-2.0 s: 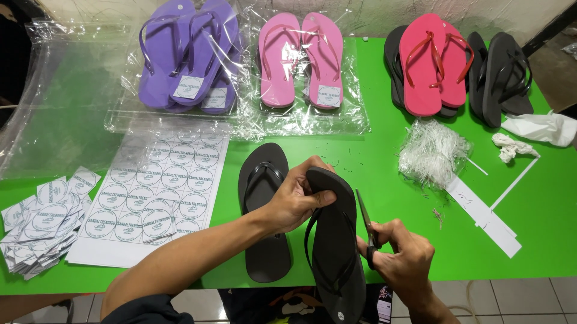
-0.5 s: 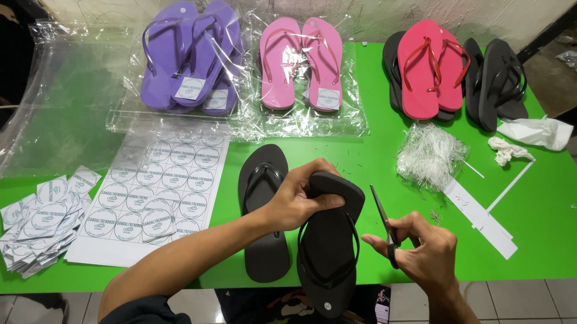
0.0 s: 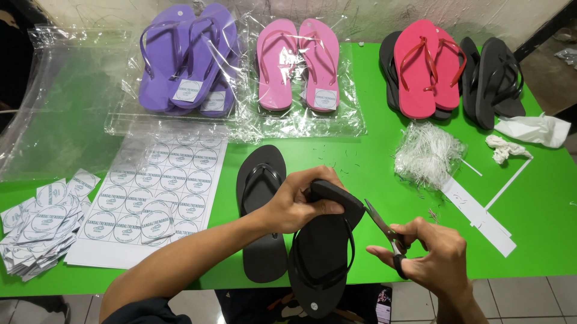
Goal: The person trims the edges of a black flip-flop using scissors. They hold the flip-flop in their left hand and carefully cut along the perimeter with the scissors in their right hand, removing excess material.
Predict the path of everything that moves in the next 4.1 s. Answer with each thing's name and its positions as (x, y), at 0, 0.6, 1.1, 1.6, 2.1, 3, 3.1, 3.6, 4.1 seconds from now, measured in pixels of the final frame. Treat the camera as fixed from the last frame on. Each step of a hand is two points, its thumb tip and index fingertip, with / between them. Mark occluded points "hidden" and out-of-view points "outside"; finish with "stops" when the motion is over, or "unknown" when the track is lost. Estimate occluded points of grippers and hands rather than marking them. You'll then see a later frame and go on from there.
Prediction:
black flip-flop: (323, 243) (320, 243) (319, 243) (318, 244) (318, 244) (332, 211) (336, 193) (352, 178) (356, 220)
black-handled scissors: (390, 236) (393, 235) (399, 234) (406, 232) (409, 232) (415, 218) (398, 232) (430, 201) (374, 159)
left hand: (343, 208)/(341, 196) (343, 208)/(340, 197) (345, 209)/(343, 200) (345, 210)/(346, 201) (346, 211)/(346, 202) (331, 171)/(331, 161) (313, 152)/(323, 147) (301, 142)/(307, 119) (332, 267)/(332, 201)
right hand: (370, 253)/(395, 236) (373, 250)/(395, 232) (381, 251)/(413, 237) (391, 264)/(421, 235) (392, 259)/(422, 234) (398, 247)/(413, 208) (383, 260)/(387, 220) (411, 222)/(413, 207) (380, 177)/(375, 156)

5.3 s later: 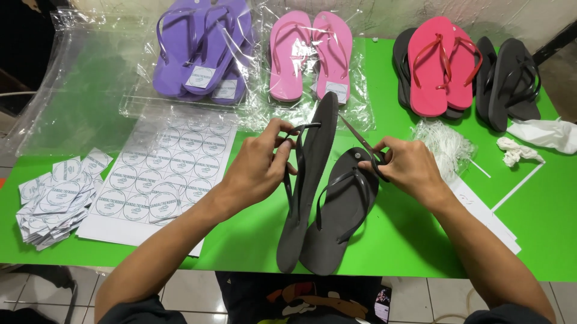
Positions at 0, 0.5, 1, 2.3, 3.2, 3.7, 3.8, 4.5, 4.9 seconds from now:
black flip-flop: (308, 180) (326, 140) (312, 139) (269, 124) (258, 123) (254, 142) (253, 143) (259, 143) (263, 144)
black-handled scissors: (368, 149) (354, 180) (365, 186) (367, 182) (359, 193) (354, 204) (355, 204) stops
left hand: (287, 145)/(296, 134) (295, 117)/(303, 107) (336, 175)/(339, 144) (304, 177)/(310, 169) (298, 164)/(278, 173) (301, 168)/(293, 158) (298, 166)/(291, 157) (303, 171)/(298, 163) (306, 174)/(304, 167)
right hand: (361, 167)/(376, 155) (344, 208)/(353, 177) (354, 197)/(358, 185) (347, 216)/(353, 181) (354, 226)/(377, 209) (345, 239)/(369, 218) (345, 235)/(371, 218) (345, 236)/(377, 219) (346, 228)/(376, 213)

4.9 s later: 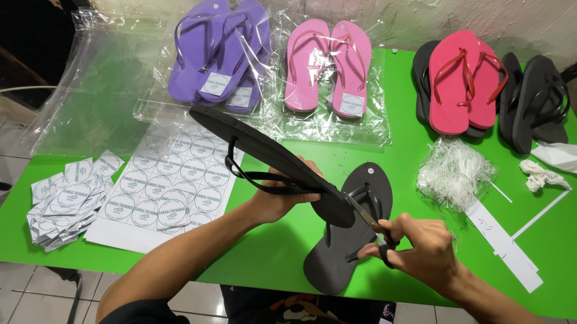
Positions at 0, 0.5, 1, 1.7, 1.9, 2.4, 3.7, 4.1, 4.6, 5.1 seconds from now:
black flip-flop: (279, 162) (287, 164) (290, 164) (293, 164) (299, 167) (302, 165) (309, 188) (312, 191) stops
left hand: (322, 195)/(320, 187) (324, 200)/(325, 192) (325, 203)/(327, 195) (326, 207)/(331, 198) (327, 210)/(332, 202) (326, 211)/(337, 200) (319, 196)/(319, 189) (320, 199)/(324, 189) (323, 203)/(326, 196) (326, 208)/(327, 200)
right hand: (359, 252)/(392, 239) (358, 254)/(395, 242) (360, 265)/(394, 244) (363, 269)/(394, 243) (360, 265)/(393, 244) (359, 259)/(392, 245) (357, 254)/(387, 248) (356, 252)/(388, 250) (360, 254)/(386, 244) (358, 248)/(389, 247)

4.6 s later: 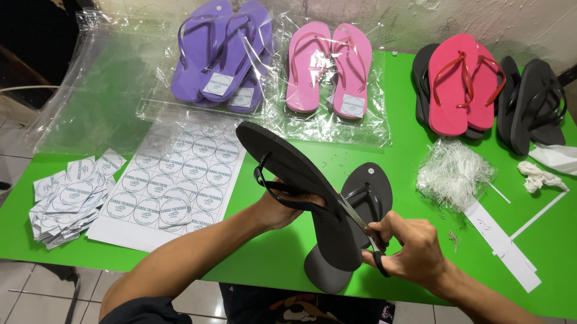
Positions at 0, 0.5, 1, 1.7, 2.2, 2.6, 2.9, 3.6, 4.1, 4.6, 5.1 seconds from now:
black flip-flop: (313, 191) (314, 193) (318, 195) (316, 178) (329, 187) (325, 198) (326, 199) (329, 206) (333, 209) (344, 203) (339, 212)
black-handled scissors: (368, 232) (369, 229) (368, 230) (377, 221) (389, 228) (373, 224) (372, 228) (372, 229) (370, 226) (376, 217) (368, 230)
left hand: (325, 201)/(327, 195) (327, 206)/(329, 199) (323, 214)/(328, 210) (325, 194)/(329, 185) (314, 181)/(317, 168) (314, 187)/(319, 169) (313, 188)/(318, 171) (317, 192)/(323, 174) (321, 195)/(325, 178) (337, 201)/(341, 187) (338, 197)/(334, 177)
right hand: (360, 253)/(386, 243) (359, 247)/(389, 246) (359, 247)/(385, 239) (367, 257)/(369, 219) (382, 268)/(381, 239) (366, 243)/(382, 233) (360, 240)/(386, 240) (374, 240)/(383, 236) (363, 234)/(374, 229) (364, 238)/(375, 233) (362, 249)/(372, 246)

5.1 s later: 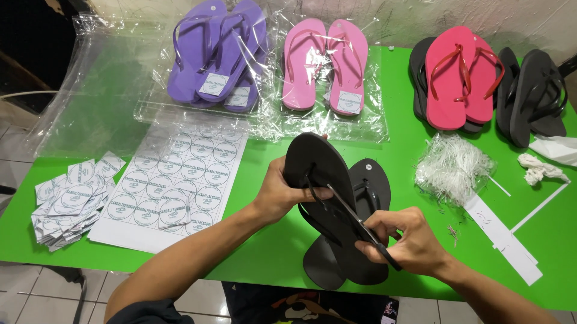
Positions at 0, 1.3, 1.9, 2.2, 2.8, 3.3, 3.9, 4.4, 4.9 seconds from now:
black flip-flop: (334, 209) (332, 214) (335, 214) (335, 214) (333, 214) (339, 221) (334, 218) (335, 219) (337, 221)
left hand: (332, 195)/(328, 174) (314, 189)/(315, 175) (316, 191)/(318, 177) (316, 193)/(318, 179) (314, 192)/(316, 176) (320, 200)/(324, 186) (316, 195)/(321, 182) (319, 200)/(324, 187) (320, 201)/(324, 189)
right hand: (358, 246)/(368, 242) (355, 240)/(370, 234) (353, 246)/(372, 230) (355, 244)/(374, 228) (366, 241)/(374, 228) (380, 233)/(374, 222) (365, 240)/(377, 222) (366, 234)/(374, 221) (363, 234)/(378, 226)

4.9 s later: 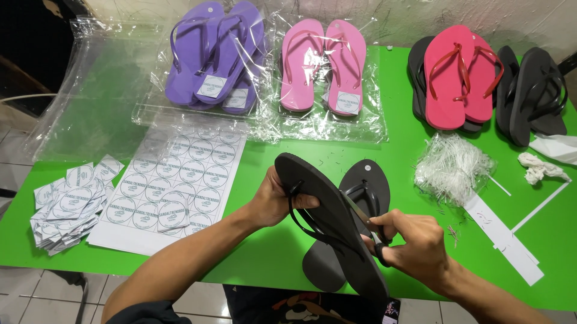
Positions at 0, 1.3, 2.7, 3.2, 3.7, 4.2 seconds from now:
black flip-flop: (335, 223) (334, 227) (334, 233) (336, 236) (331, 234) (327, 236)
left hand: (319, 203)/(322, 191) (321, 209)/(326, 193) (323, 211)/(329, 195) (326, 215)/(332, 196) (323, 213)/(329, 193) (321, 215)/(330, 193)
right hand: (362, 235)/(377, 227) (360, 238)/(376, 226) (361, 244)/(381, 231) (361, 234)/(380, 227) (361, 247)/(382, 231) (360, 252)/(384, 230)

